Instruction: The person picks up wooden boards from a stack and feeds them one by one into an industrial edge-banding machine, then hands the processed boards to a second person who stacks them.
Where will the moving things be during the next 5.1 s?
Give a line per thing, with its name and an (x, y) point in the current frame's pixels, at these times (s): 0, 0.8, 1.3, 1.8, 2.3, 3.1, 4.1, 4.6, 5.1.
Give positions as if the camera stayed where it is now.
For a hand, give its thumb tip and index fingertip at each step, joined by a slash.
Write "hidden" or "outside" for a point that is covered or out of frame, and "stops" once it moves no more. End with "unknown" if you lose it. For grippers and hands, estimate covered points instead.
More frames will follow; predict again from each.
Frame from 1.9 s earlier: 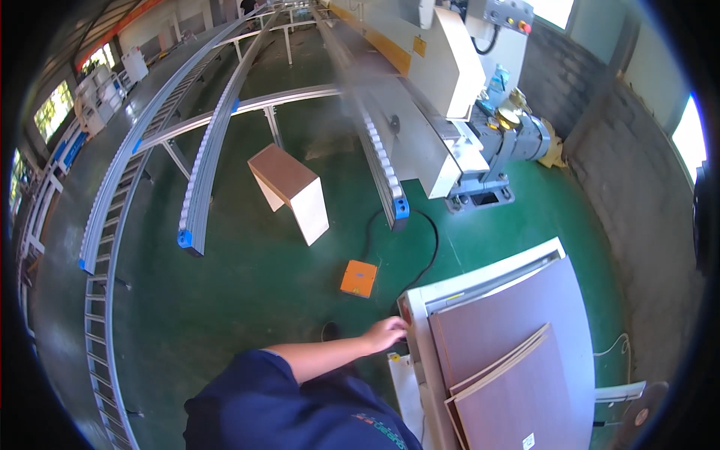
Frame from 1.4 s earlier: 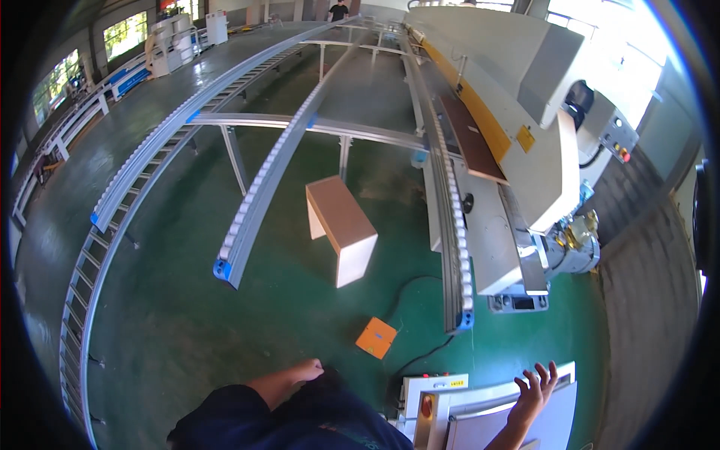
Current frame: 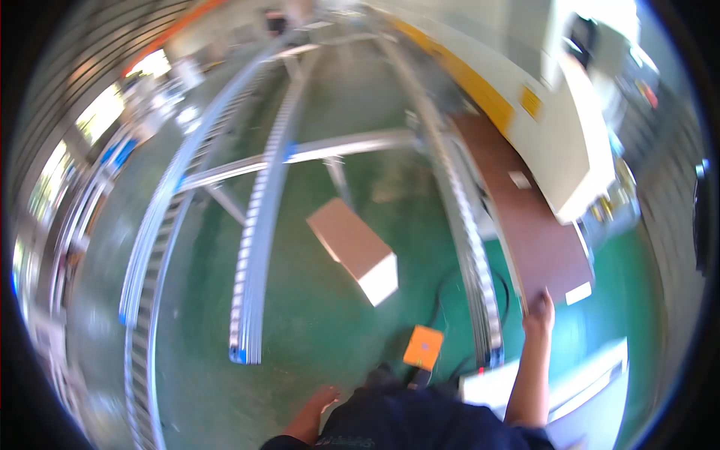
brown wooden board with white label: (524, 208) (572, 324) (590, 390) (558, 440) (459, 388) outside outside outside outside
left hand: (337, 390)/(338, 389) (460, 363)/(468, 370) (534, 344)/(543, 342) (501, 409)/(509, 395) (381, 343)/(409, 339) (327, 407)/(361, 401) (271, 425)/(294, 410) (283, 422)/(307, 412) (356, 435)/(391, 427)
right hand: (543, 290)/(535, 285) (555, 394)/(549, 390) outside outside outside outside outside outside unknown

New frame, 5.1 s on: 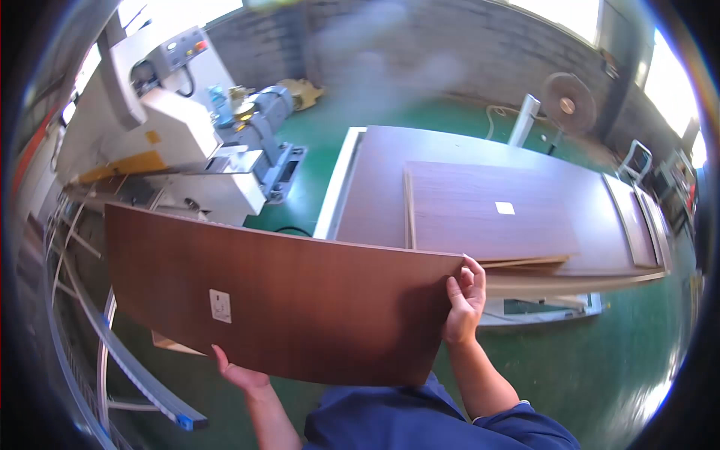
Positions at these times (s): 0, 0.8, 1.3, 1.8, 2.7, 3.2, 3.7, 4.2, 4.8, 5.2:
brown wooden board with white label: (270, 304) (490, 274) (525, 284) (527, 293) (505, 249) (513, 222) (510, 205) (519, 201) (529, 195) (529, 195)
brown wooden board with white label: hidden hidden hidden hidden (205, 173) (205, 173) (191, 178) (208, 179) (257, 160) (317, 178)
left hand: (211, 343)/(223, 320) (435, 259)/(446, 256) (479, 268)/(486, 267) (477, 265)/(482, 265) (481, 289)/(486, 304) (277, 290)/(295, 292) (210, 206)/(221, 206) (268, 205)/(273, 206) (254, 225)/(263, 218) (290, 259)/(301, 248)
right hand: (451, 280)/(464, 256) (576, 338)/(582, 332) (588, 339)/(593, 335) (595, 342)/(594, 334) (622, 333)/(620, 329) (579, 330)/(568, 317) (531, 255)/(523, 250) (319, 185)/(314, 193) (336, 221)/(353, 216) (382, 271)/(395, 254)

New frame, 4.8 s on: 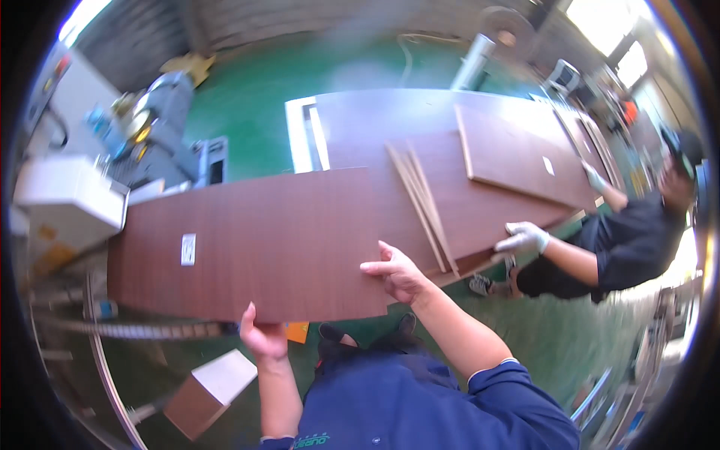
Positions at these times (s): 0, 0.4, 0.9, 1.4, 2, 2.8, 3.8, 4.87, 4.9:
brown wooden board with white label: (242, 247) (344, 255) (441, 260) (463, 238) (494, 219) (516, 169) stops
left hand: (252, 306)/(254, 286) (323, 328)/(324, 305) (420, 325)/(422, 306) (475, 306)/(471, 286) (539, 276)/(537, 267) (463, 324)/(462, 321) (336, 379)/(338, 386) (347, 338)/(343, 340) (354, 337)/(350, 339)
right hand: (366, 266)/(368, 240) (452, 314)/(444, 280) (507, 339)/(505, 314) (538, 325)/(523, 312) (565, 302)/(556, 300) (500, 342)/(494, 342) (405, 301)/(406, 301) (443, 382)/(441, 381) (445, 381)/(443, 379)

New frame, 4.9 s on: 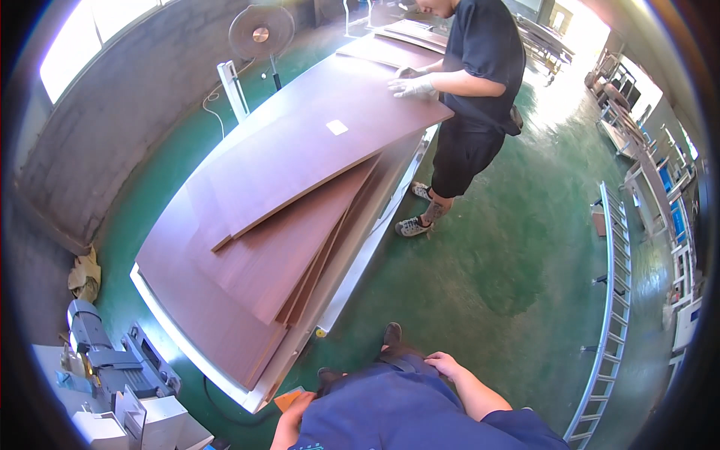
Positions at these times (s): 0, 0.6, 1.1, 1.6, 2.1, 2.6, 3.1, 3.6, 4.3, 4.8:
brown wooden board with white label: (414, 34) (414, 34) (414, 34) (414, 34) (414, 34) (414, 34) (414, 34) (414, 34) (421, 51) (447, 53)
left hand: (314, 393)/(317, 395) (382, 295)/(383, 292) (322, 154)/(315, 146) (339, 153)/(330, 143) (502, 179)/(497, 185) (559, 168)/(554, 174) (542, 104)/(538, 108) (501, 76)/(497, 77) (457, 56)/(456, 57) (492, 77)/(490, 87)
right hand: (425, 361)/(425, 358) (458, 323)/(456, 322) (468, 296)/(466, 295) (456, 231)/(454, 231) (507, 235)/(505, 235) (543, 223)/(541, 222) (557, 163)/(556, 163) (499, 72)/(498, 71) (450, 42)/(448, 41) (424, 33)/(420, 33)

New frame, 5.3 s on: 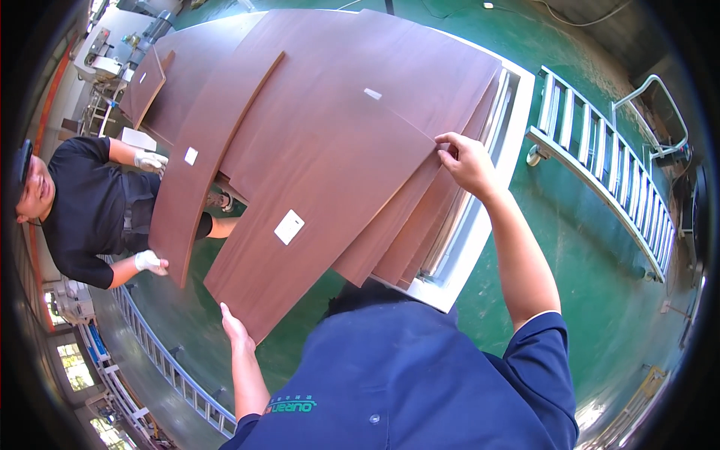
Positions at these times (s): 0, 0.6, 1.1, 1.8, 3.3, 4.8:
brown wooden board with white label: (315, 214) (326, 222) (321, 218) (325, 219) (334, 211) (331, 212)
left hand: (221, 303)/(235, 298) (219, 302)/(231, 297) (215, 294)/(228, 291) (211, 289)/(224, 286) (202, 284)/(215, 286) unknown
right hand: (442, 151)/(440, 141) (465, 190)/(467, 186) (462, 194)/(468, 192) (455, 198)/(463, 194) (454, 203)/(450, 195) (453, 211)/(450, 199)

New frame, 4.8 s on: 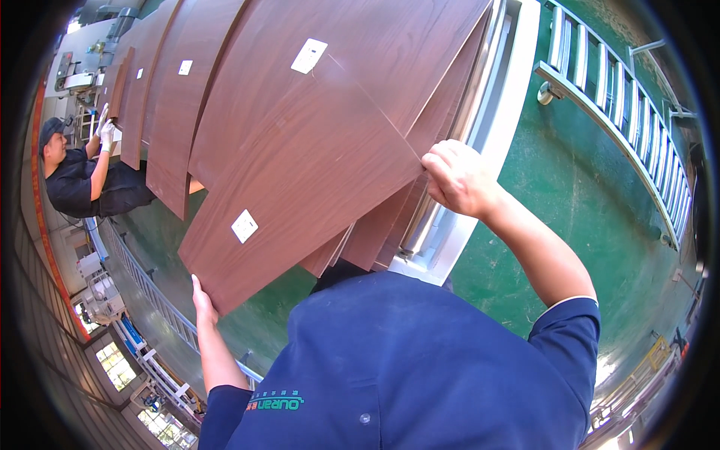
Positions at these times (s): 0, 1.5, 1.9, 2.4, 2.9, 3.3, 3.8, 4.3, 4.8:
right hand: (436, 179)/(429, 166) (451, 168)/(455, 166) (450, 164)/(446, 155) (446, 169)/(445, 164) (438, 176)/(441, 173) (432, 176)/(439, 173) stops

